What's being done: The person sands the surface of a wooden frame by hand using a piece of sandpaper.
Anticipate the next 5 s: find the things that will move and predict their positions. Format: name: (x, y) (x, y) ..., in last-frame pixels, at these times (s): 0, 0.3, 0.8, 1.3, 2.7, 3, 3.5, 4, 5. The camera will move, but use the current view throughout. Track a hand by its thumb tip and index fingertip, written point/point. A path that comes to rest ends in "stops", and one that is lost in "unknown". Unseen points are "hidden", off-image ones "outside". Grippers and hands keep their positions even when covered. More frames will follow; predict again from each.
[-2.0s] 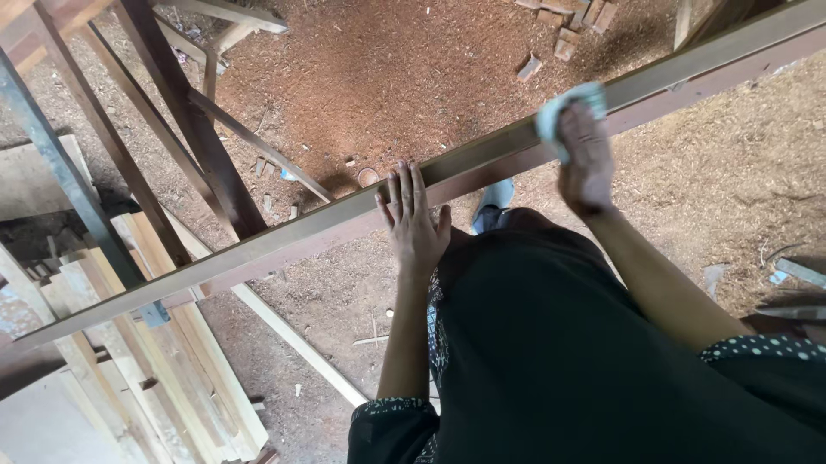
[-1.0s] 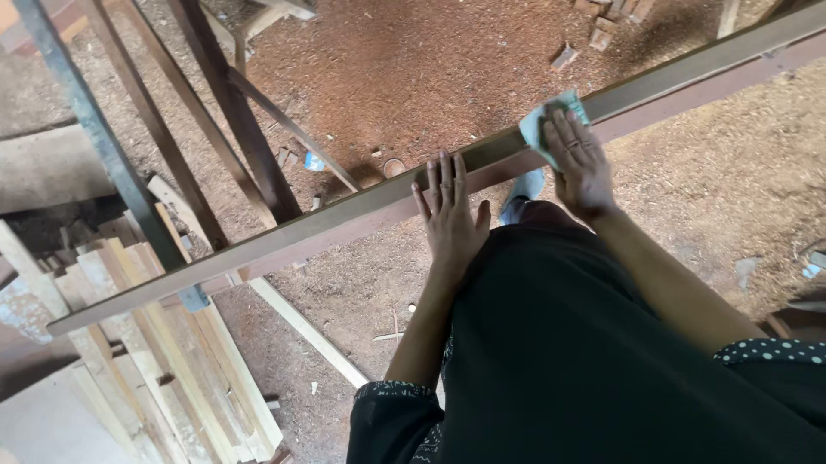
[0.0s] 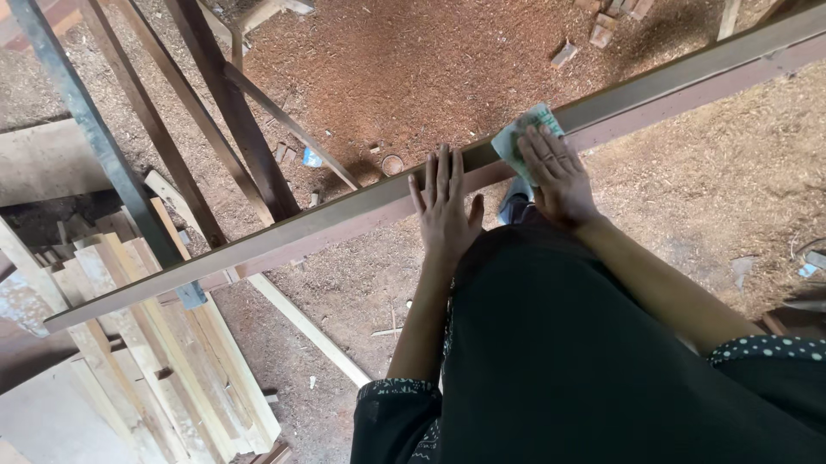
light green sandpaper piece: (527, 138) (520, 138) (538, 125) (545, 117) (538, 113) (517, 119) (448, 130) (480, 120) (481, 138)
left hand: (481, 198)/(454, 153) (479, 197)/(456, 152) (470, 198)/(443, 155) (469, 198)/(445, 152) (464, 201)/(442, 155) (448, 208)/(422, 163) (432, 202)/(400, 156) (435, 204)/(409, 155) (433, 195)/(403, 152)
right hand: (543, 164)/(535, 134) (537, 159)/(534, 130) (540, 154)/(532, 127) (554, 146)/(547, 113) (532, 147)/(533, 116) (505, 157)/(501, 123) (459, 137)/(456, 122) (482, 152)/(477, 127) (486, 161)/(489, 132)

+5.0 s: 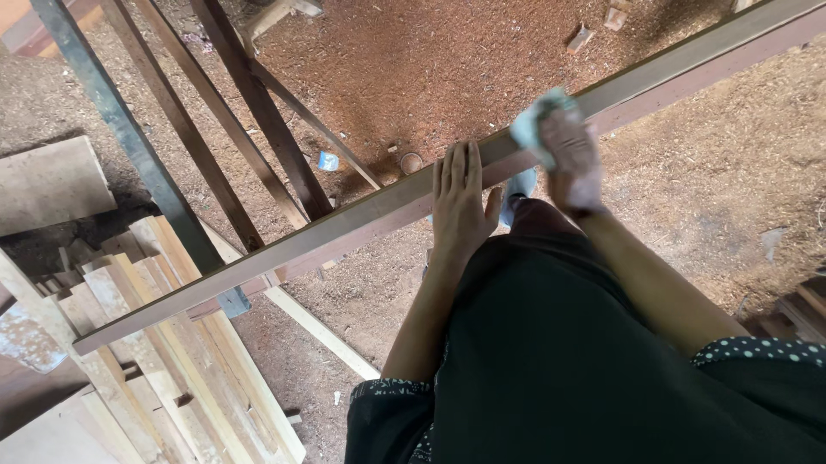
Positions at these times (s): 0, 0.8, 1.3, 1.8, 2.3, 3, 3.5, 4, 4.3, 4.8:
light green sandpaper piece: (543, 122) (566, 103) (530, 119) (476, 156) (576, 93) (556, 108) (522, 112) (451, 125) (518, 102) (503, 110)
left hand: (499, 185)/(468, 142) (480, 201)/(445, 156) (463, 200)/(444, 157) (470, 207)/(451, 160) (478, 207)/(456, 156) (484, 202)/(453, 158) (439, 219)/(396, 177) (418, 210)/(382, 164) (414, 217)/(386, 168) (412, 221)/(388, 170)
right hand: (548, 146)/(553, 116) (542, 148)/(550, 113) (518, 162)/(528, 127) (502, 177)/(492, 149) (568, 126)/(565, 97) (551, 141)/(548, 117) (511, 149)/(515, 116) (476, 154)/(469, 126) (504, 133)/(506, 106) (499, 145)/(500, 113)

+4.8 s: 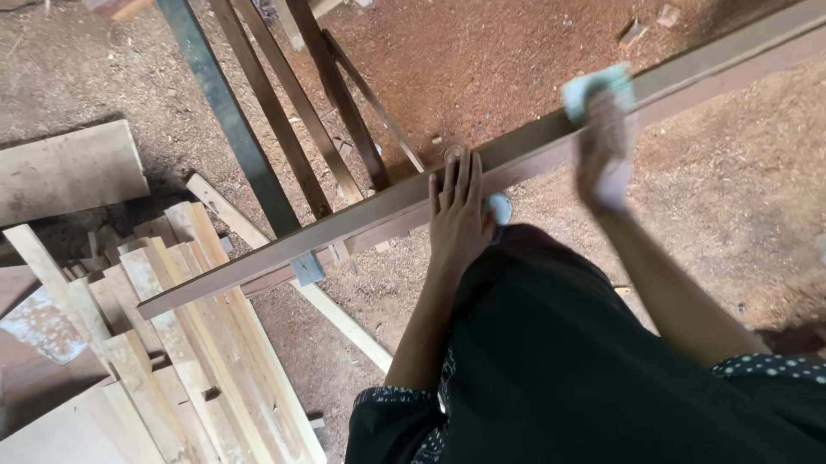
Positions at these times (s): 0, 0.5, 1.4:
light green sandpaper piece: (598, 93) (634, 76) (519, 110)
left hand: (491, 208)/(472, 155) (495, 199)/(459, 157) (453, 212)/(417, 171)
right hand: (591, 129)/(594, 96) (631, 109)/(635, 85) (532, 138)/(523, 110)

